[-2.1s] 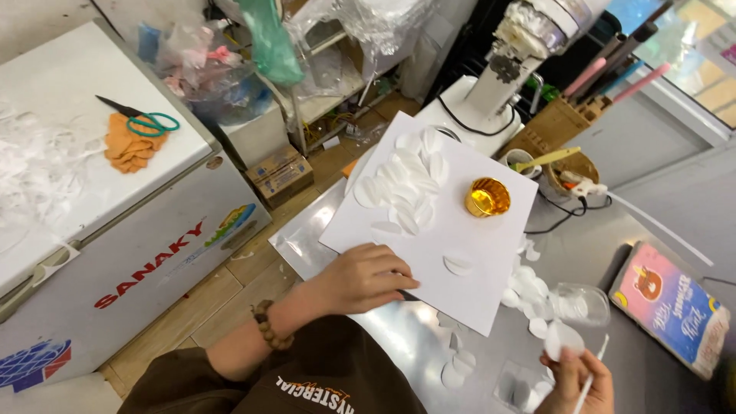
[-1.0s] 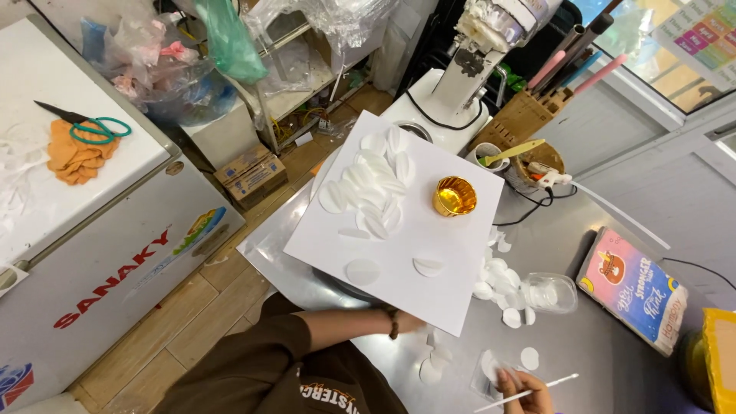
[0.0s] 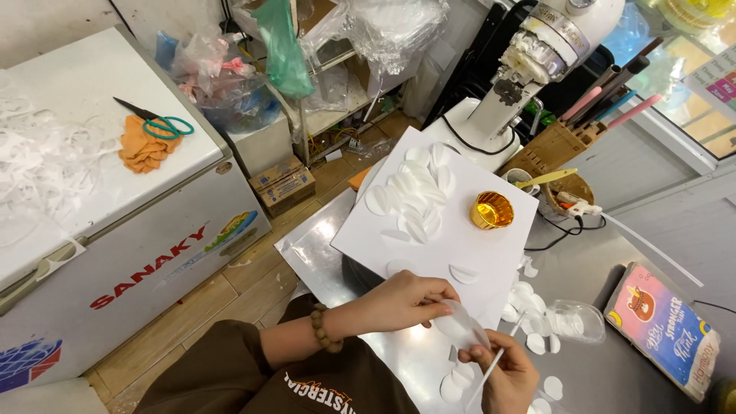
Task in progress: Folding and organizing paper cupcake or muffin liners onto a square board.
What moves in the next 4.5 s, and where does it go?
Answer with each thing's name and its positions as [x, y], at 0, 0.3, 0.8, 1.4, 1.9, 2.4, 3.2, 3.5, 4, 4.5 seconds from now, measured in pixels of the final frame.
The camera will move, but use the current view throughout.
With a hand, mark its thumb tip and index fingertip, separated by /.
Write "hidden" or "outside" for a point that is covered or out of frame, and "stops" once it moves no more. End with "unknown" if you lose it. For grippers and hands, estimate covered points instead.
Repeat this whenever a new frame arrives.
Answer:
thin white paintbrush: [496, 360] [482, 356] [498, 342] [489, 353] [493, 311] [504, 312] [555, 242] [513, 314] [504, 308] [564, 264]
white paper disc: [462, 334] [458, 330] [467, 325] [454, 310] [445, 279] [458, 284] [437, 259] [468, 277] [455, 286] [411, 255]
white paper disc: [457, 315] [457, 327] [467, 325] [454, 310] [445, 279] [458, 284] [437, 259] [468, 277] [455, 286] [411, 255]
left hand: [450, 315]/[454, 306] [450, 319]/[468, 304] [443, 349]/[438, 339] [429, 331]/[440, 302] [416, 278]/[437, 261] [434, 281]/[455, 271] [419, 254]/[441, 246] [447, 264]/[474, 261] [435, 271]/[463, 272] [398, 275]/[415, 214]
right hand: [476, 346]/[479, 333] [467, 341]/[465, 322] [489, 336]/[484, 307] [465, 336]/[477, 314] [424, 315]/[451, 298] [442, 307]/[465, 298] [549, 228]/[535, 233] [513, 331]/[521, 320] [539, 308]/[514, 307] [543, 237]/[535, 246]

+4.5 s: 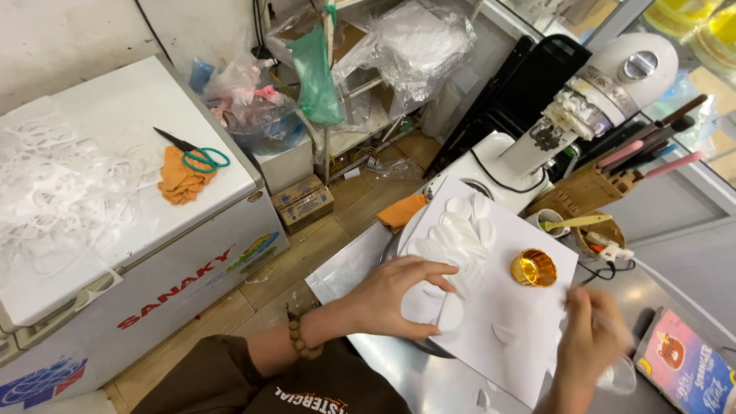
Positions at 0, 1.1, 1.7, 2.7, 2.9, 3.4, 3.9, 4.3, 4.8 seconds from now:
thin white paintbrush: [598, 322] [536, 366] [535, 379] [554, 389] [543, 392] [518, 377] [512, 374] stops
white paper disc: [450, 313] [459, 324] hidden [521, 366] [509, 367] [485, 353] [477, 334] [476, 326] [474, 322]
white paper disc: [450, 313] [459, 324] hidden [521, 366] [509, 367] [485, 353] [477, 334] [476, 326] [474, 322]
left hand: [436, 332]/[454, 270] [450, 336]/[499, 290] [450, 350]/[500, 297] [424, 343]/[460, 338] [428, 339]/[468, 339] [456, 327]/[488, 297] [456, 333]/[492, 301] stops
right hand: [576, 292]/[566, 298] [504, 341]/[503, 336] [500, 359]/[495, 355] [533, 374]/[532, 372] [518, 375]/[518, 376] [492, 361]/[494, 359] [480, 347]/[485, 342] [477, 341]/[485, 336] [478, 337]/[486, 332]

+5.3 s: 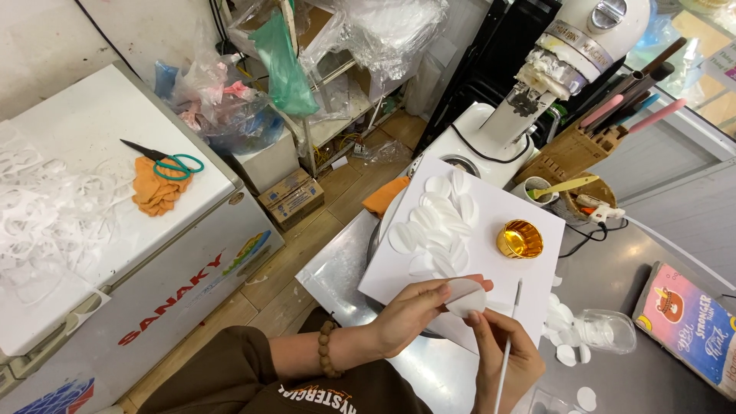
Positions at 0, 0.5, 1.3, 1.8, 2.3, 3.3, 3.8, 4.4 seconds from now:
thin white paintbrush: [507, 348] [507, 347] [505, 347] [503, 343] [484, 346] [534, 334] [554, 329] [513, 353]
white paper disc: hidden hidden hidden hidden hidden hidden [552, 296] [472, 313]
left hand: [447, 282]/[479, 280] [450, 286]/[480, 281] [452, 292]/[483, 280] [456, 308]/[484, 281] [457, 298]/[458, 300] [451, 324]/[456, 321] [419, 274]/[413, 271] [421, 300]/[420, 283]
right hand: [475, 314]/[483, 309] [474, 311]/[482, 305] [474, 309]/[481, 304] [473, 310]/[479, 304] [458, 314]/[471, 307] [518, 351]/[517, 352] [542, 298]/[541, 295] [481, 322]/[482, 317]

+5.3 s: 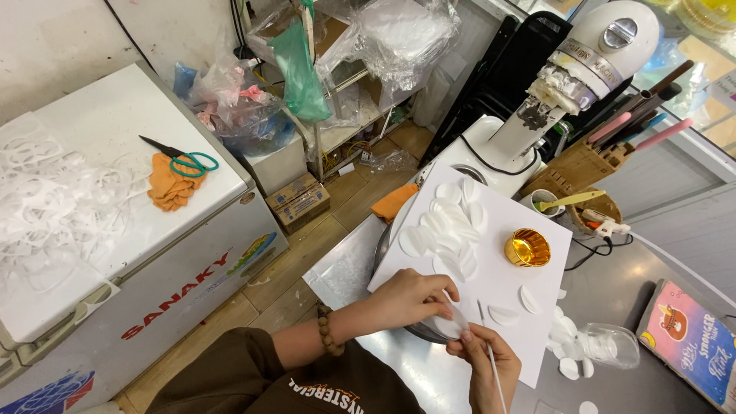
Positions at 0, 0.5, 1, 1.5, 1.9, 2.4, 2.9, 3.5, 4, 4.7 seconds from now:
thin white paintbrush: [493, 365] outside outside hidden hidden hidden hidden hidden hidden hidden
white paper disc: [450, 322] [444, 335] [439, 331] [448, 351] [458, 358] [465, 360] [432, 322] [438, 320] [444, 337] [454, 342]
white paper disc: hidden hidden hidden hidden hidden [508, 380] [464, 334] [440, 322] [444, 337] [454, 342]
left hand: [449, 314]/[447, 300] [443, 330]/[441, 324] [436, 325]/[437, 319] [442, 343]/[441, 332] [454, 352]/[451, 342] [461, 353]/[455, 342] [432, 320]/[430, 312] [428, 309]/[443, 296] [430, 322]/[420, 326] [432, 363]/[442, 344]
right hand: [467, 335]/[464, 326] [513, 382]/[516, 367] outside/[516, 411] [491, 356]/[497, 358] [477, 348]/[487, 352] [528, 380]/[531, 373] [473, 338]/[473, 331] [464, 321]/[453, 317] [480, 327]/[456, 326] [467, 337]/[483, 321]

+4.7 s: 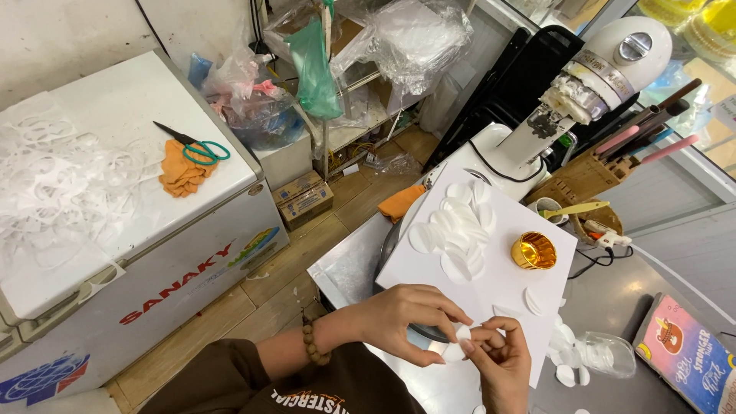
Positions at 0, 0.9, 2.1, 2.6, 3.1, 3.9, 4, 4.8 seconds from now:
thin white paintbrush: hidden hidden hidden [639, 393] [583, 263] [514, 366] [514, 369] [595, 307]
white paper disc: [457, 344] [469, 343] [447, 323] [434, 314] [426, 311] [462, 326] stops
white paper disc: [457, 344] [469, 343] [447, 323] [434, 314] [426, 311] [462, 326] stops
left hand: [437, 363]/[447, 344] [450, 356]/[464, 337] [431, 325]/[442, 311] [420, 314]/[430, 303] [410, 312]/[421, 299] [444, 313]/[459, 309] [445, 317]/[459, 313] [446, 349]/[459, 303]
right hand: [468, 341]/[484, 326] [454, 363]/[464, 352] outside [659, 398]/[678, 390] [555, 254]/[557, 250] [511, 354]/[490, 341] [504, 354]/[488, 341] [567, 288]/[569, 284]

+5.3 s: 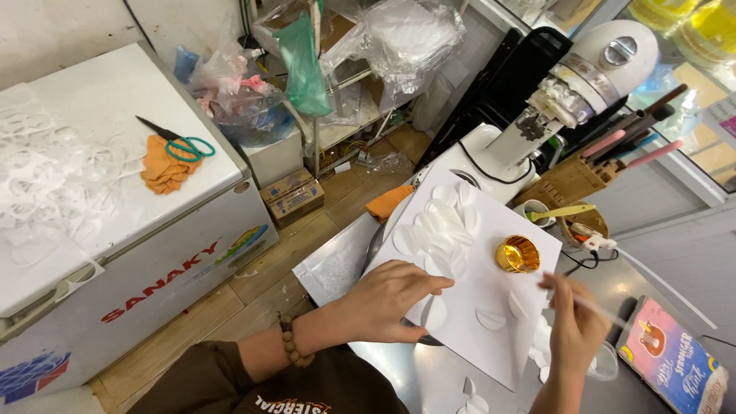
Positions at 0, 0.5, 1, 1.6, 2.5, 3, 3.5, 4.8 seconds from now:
thin white paintbrush: [587, 305] [519, 347] [524, 349] [476, 360] hidden hidden outside hidden
white paper disc: [434, 313] [441, 319] [443, 324] [453, 371] hidden hidden outside hidden
white paper disc: [434, 313] [441, 319] [443, 324] [453, 371] hidden hidden outside hidden
left hand: [423, 332]/[448, 283] [430, 336]/[464, 287] [431, 340]/[465, 291] [438, 385]/[462, 346] outside [494, 332]/[505, 342] [520, 372]/[511, 372] outside
right hand: [562, 283]/[550, 275] [494, 329]/[484, 321] [502, 330]/[487, 324] [467, 373]/[462, 366] unknown

